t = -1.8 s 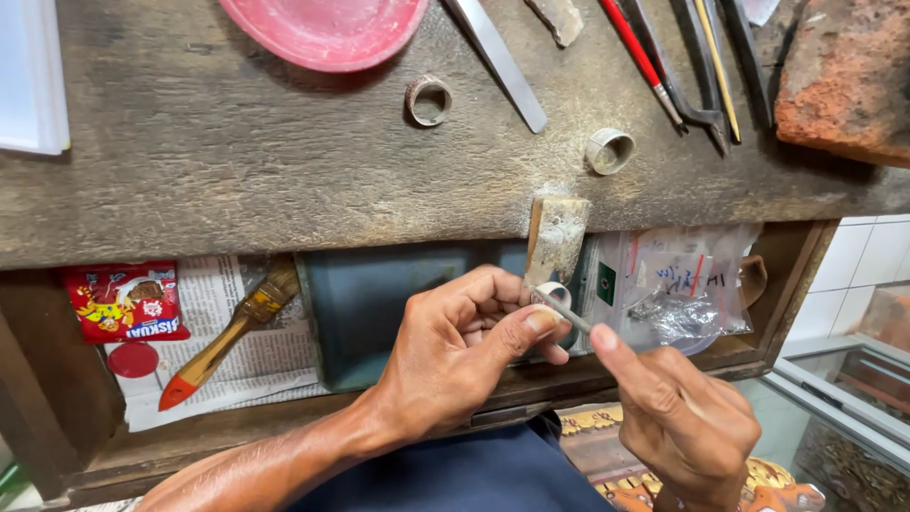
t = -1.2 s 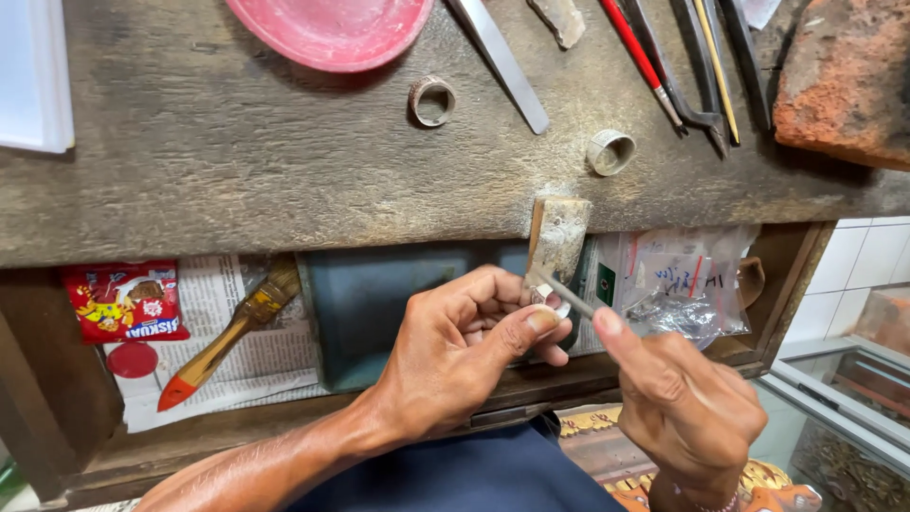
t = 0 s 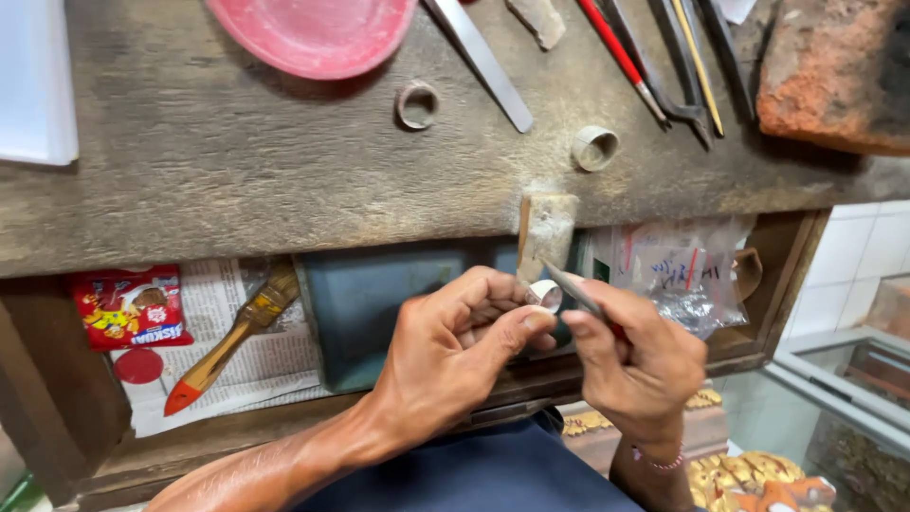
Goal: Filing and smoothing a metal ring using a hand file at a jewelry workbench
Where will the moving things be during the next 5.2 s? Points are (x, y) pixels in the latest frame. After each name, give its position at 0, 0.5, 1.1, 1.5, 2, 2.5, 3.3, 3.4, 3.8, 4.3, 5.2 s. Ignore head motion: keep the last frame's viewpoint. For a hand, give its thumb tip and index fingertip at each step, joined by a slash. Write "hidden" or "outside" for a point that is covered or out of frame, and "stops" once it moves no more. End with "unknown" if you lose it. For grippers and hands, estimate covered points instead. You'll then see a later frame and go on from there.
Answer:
silver ring: (545, 296) (556, 327) (557, 328) (557, 330) (554, 327) (552, 324) (546, 321) (546, 320) (542, 318) (541, 319) (543, 327)
metal hand file: (577, 293) (590, 301) (609, 330) (605, 332) (595, 331) (593, 328) (587, 322) (587, 321) (581, 315) (578, 323) (573, 339)
left hand: (541, 322)/(539, 310) (568, 355)/(561, 335) (547, 352)/(552, 308) (544, 351)/(562, 313) (538, 345)/(559, 307) (536, 340)/(556, 302) (535, 332)/(541, 307) (534, 331)/(539, 308) (533, 332)/(533, 309) (530, 331)/(537, 306) (533, 333)/(550, 307)
right hand: (574, 315)/(585, 284) (575, 323)/(574, 312) (574, 346)/(582, 330) (564, 346)/(576, 337) (554, 345)/(566, 336) (555, 342)/(562, 333) (552, 342)/(560, 333) (552, 341)/(562, 334) (552, 339)/(556, 326) (550, 342)/(553, 330) (541, 347)/(565, 335)

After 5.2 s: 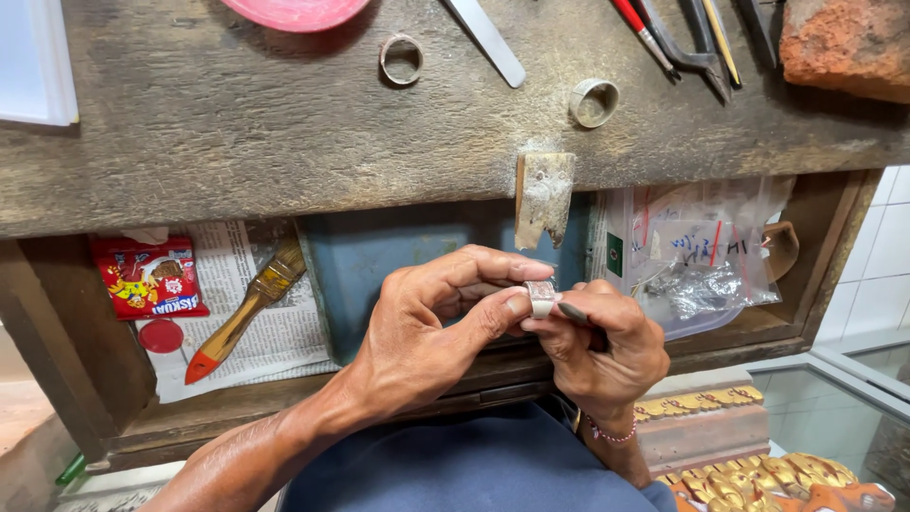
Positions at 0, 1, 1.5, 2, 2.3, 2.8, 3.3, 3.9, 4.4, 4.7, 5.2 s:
silver ring: (540, 299) (546, 286) (530, 272) (524, 262) stops
metal hand file: (574, 313) (550, 283) (538, 265) (553, 273) (542, 264) (553, 276) (529, 274) (548, 278) (535, 247) (547, 285) (553, 277)
left hand: (524, 302)/(544, 276) (539, 313)/(544, 278) (524, 296)/(524, 277) (521, 285)/(528, 271) (519, 285)/(527, 265) (520, 279)/(528, 266) (510, 272)/(516, 284) (516, 277)/(527, 275) (516, 279)/(530, 263) (515, 276)/(527, 281) (517, 278)/(527, 269)
right hand: (541, 321)/(567, 309) (585, 288)/(576, 270) (572, 288)/(577, 253) (585, 312)/(585, 281) (589, 304)/(566, 272) (602, 315)/(582, 288) (602, 307)/(556, 282) (596, 319)/(579, 290) (606, 283)/(569, 265) (612, 319)/(577, 297) (614, 312)/(586, 291)

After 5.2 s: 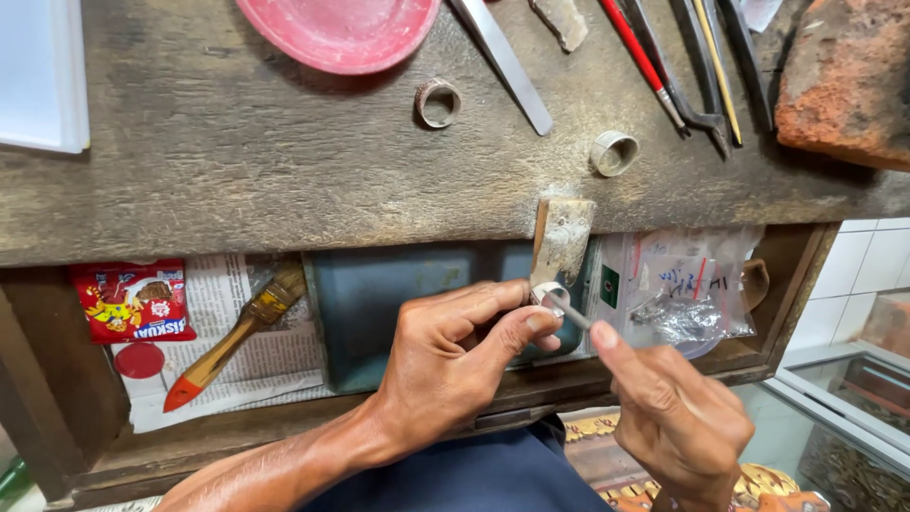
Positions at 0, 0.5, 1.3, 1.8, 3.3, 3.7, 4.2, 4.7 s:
metal hand file: (573, 314) (578, 297) (564, 315) (570, 318) (580, 295) (553, 267) (550, 267) (546, 278)
right hand: (632, 351)/(607, 331) (626, 337)/(610, 316) (642, 344)/(591, 326) (623, 356)/(601, 334) (632, 331)/(610, 314) (628, 317)/(584, 289) (632, 316)/(579, 287) (610, 322)/(579, 298)

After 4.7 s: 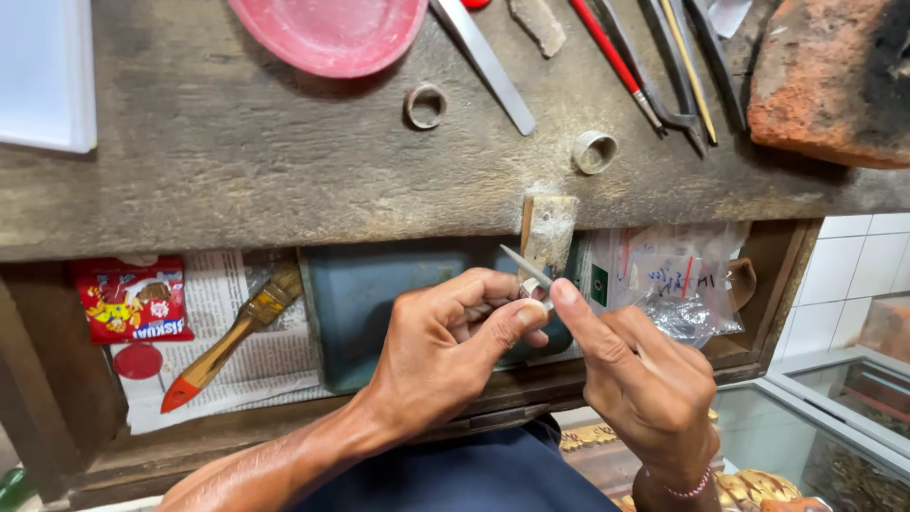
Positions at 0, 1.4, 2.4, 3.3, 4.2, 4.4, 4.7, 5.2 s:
silver ring: (536, 292) (536, 290) (539, 289) (539, 290) (542, 293) (541, 293) (546, 298) (554, 330)
metal hand file: (533, 272) (520, 286) (534, 286) (557, 309) (571, 289) (548, 298) (583, 293) (585, 333)
left hand: (537, 315)/(542, 305) (534, 311)/(536, 312) (537, 313)/(535, 315) (541, 312)/(539, 306) (542, 316)/(546, 302) (543, 317)/(540, 307) (545, 323)/(549, 306) (545, 355)/(566, 308)
right hand: (595, 312)/(564, 289) (595, 322)/(554, 301) (610, 321)/(566, 300) (610, 339)/(590, 320) (620, 330)/(608, 305) (610, 339)/(576, 315) (611, 325)/(612, 284) (558, 349)/(569, 342)

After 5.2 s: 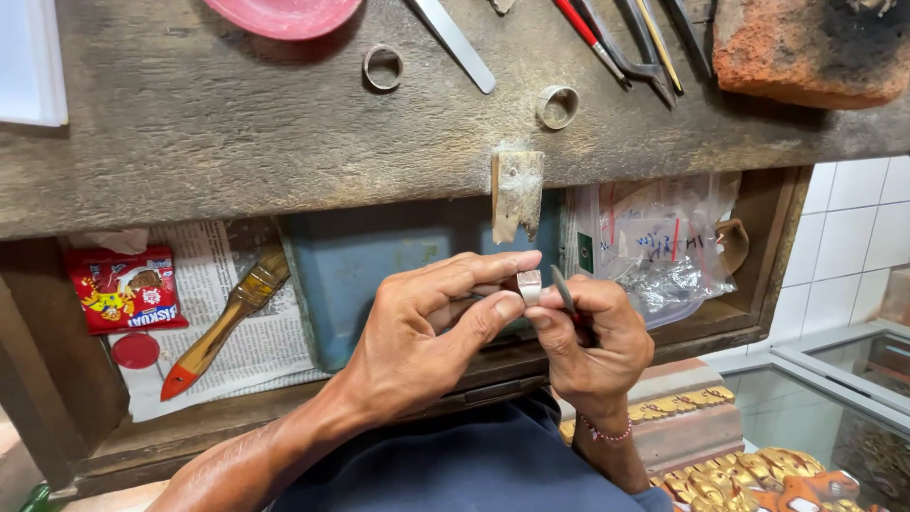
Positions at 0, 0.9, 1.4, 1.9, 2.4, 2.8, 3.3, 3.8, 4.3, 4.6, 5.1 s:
silver ring: (529, 286) (524, 282) (522, 282) (520, 287) (509, 299) (510, 294) (517, 288) stops
metal hand file: (564, 292) (559, 284) (552, 282) (552, 288) (552, 292) (551, 288) (545, 305) (544, 297) (545, 300) stops
left hand: (515, 304)/(534, 259) (526, 315)/(534, 252) (528, 312)/(535, 255) (527, 313)/(530, 266) (523, 315)/(508, 278) (527, 316)/(512, 269) (520, 318)/(515, 253) (513, 313)/(503, 236) (512, 312)/(502, 239) (512, 313)/(502, 240) (506, 307)/(514, 263)
right hand: (539, 308)/(549, 301) (545, 299)/(547, 291) (539, 296)/(543, 288) (548, 304)/(542, 291) (543, 298)/(534, 289) (543, 299)/(534, 285) (535, 302)/(533, 298) stops

